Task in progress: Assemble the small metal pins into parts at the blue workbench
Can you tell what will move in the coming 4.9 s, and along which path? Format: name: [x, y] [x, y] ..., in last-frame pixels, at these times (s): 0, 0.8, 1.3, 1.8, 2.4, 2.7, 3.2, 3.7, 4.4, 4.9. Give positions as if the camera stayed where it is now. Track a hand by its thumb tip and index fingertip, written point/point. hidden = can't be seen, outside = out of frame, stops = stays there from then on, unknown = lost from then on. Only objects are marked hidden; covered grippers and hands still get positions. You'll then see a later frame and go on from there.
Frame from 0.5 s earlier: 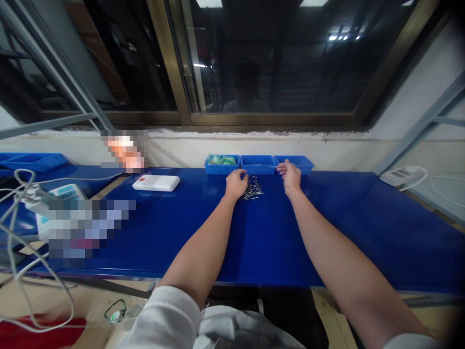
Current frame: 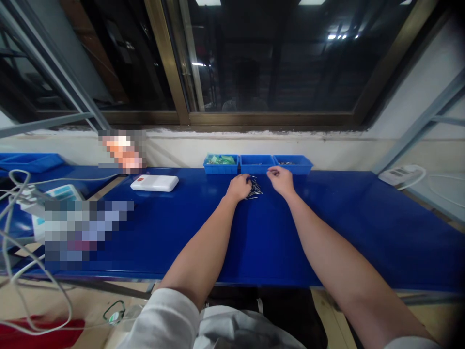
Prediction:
small metal pin: hidden hidden [257, 178] [268, 175] hidden hidden hidden hidden hidden hidden
left hand: [249, 181]/[251, 177] [253, 184]/[253, 182] [254, 177]/[254, 180] [249, 174]/[249, 176] [260, 186]/[255, 177] [265, 197]/[258, 178] [266, 196]/[261, 177] [256, 179]/[259, 177] [249, 176]/[249, 172] [250, 182]/[252, 176]
right hand: [269, 172]/[268, 169] [259, 185]/[259, 187] [258, 178]/[259, 179] [277, 162]/[272, 173] [265, 176]/[265, 178] [259, 185]/[259, 187] [265, 188]/[261, 188] [259, 179]/[259, 181] unknown

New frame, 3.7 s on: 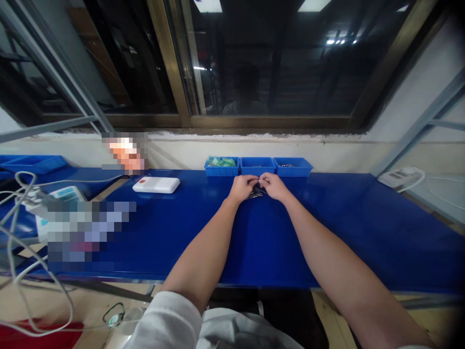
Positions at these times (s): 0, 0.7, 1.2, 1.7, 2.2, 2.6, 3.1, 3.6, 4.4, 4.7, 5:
left hand: [257, 181]/[260, 179] [249, 179]/[249, 174] [250, 184]/[253, 179] [256, 186]/[256, 180] [255, 186]/[256, 185] [256, 184]/[256, 178] [257, 178]/[258, 178] [253, 179]/[250, 175] [263, 187]/[257, 181] stops

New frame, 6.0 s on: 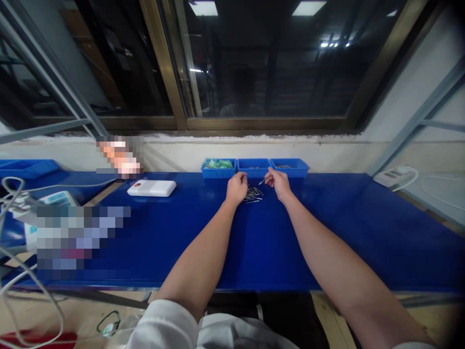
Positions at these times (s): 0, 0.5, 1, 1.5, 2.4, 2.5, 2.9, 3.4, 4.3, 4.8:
left hand: [245, 177]/[248, 175] [246, 179]/[248, 176] [263, 206]/[256, 183] [265, 196]/[260, 185] [258, 183]/[260, 181] [257, 182]/[259, 182] [256, 182]/[257, 182] [240, 179]/[242, 175] [258, 191]/[254, 180] [254, 180]/[254, 183]
right hand: [269, 167]/[266, 178] [283, 164]/[281, 161] [256, 193]/[256, 189] [259, 188]/[257, 187] [263, 177]/[262, 184] [263, 177]/[262, 185] [262, 175]/[261, 179] [291, 161]/[279, 167] [263, 183]/[264, 186] [262, 176]/[264, 187]

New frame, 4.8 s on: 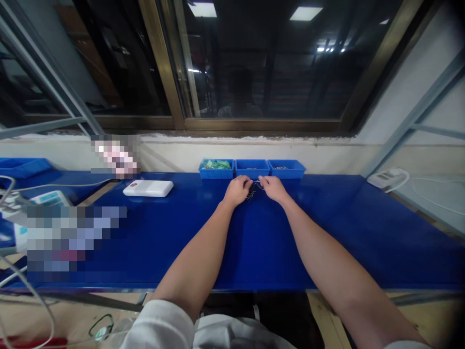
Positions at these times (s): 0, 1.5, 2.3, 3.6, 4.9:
left hand: [251, 181]/[252, 184] [260, 195]/[247, 183] [255, 184]/[256, 186] [253, 186]/[246, 179] [251, 183]/[255, 186]
right hand: [259, 177]/[262, 188] [264, 191]/[262, 190] [256, 179]/[258, 182] stops

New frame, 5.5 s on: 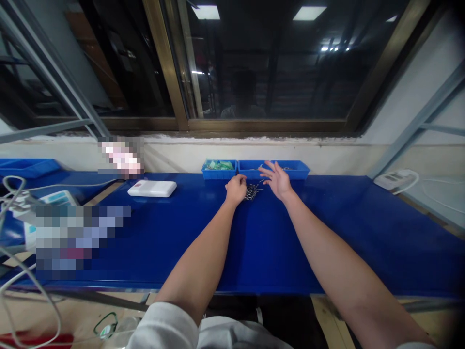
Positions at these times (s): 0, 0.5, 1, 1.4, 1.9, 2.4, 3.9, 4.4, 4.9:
left hand: [243, 180]/[246, 178] [257, 190]/[254, 185] [258, 187]/[258, 182] [257, 185]/[257, 185] [255, 184]/[253, 176] [242, 181]/[245, 176] [258, 193]/[253, 184] [259, 192]/[254, 178] [257, 183]/[258, 183]
right hand: [275, 162]/[262, 164] [259, 187]/[258, 186] [261, 184]/[258, 185] [257, 183]/[257, 184] [264, 173]/[266, 185] [274, 163]/[262, 170] [268, 185]/[264, 184] [268, 186]/[268, 186] [261, 182]/[258, 183]

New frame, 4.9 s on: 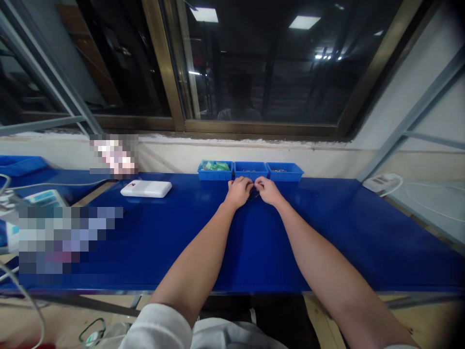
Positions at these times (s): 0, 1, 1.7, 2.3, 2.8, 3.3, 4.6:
left hand: [252, 185]/[253, 185] [237, 181]/[240, 181] [240, 187]/[244, 183] [242, 188]/[244, 184] [242, 188]/[244, 184] [242, 188]/[245, 184] [246, 188]/[250, 184]

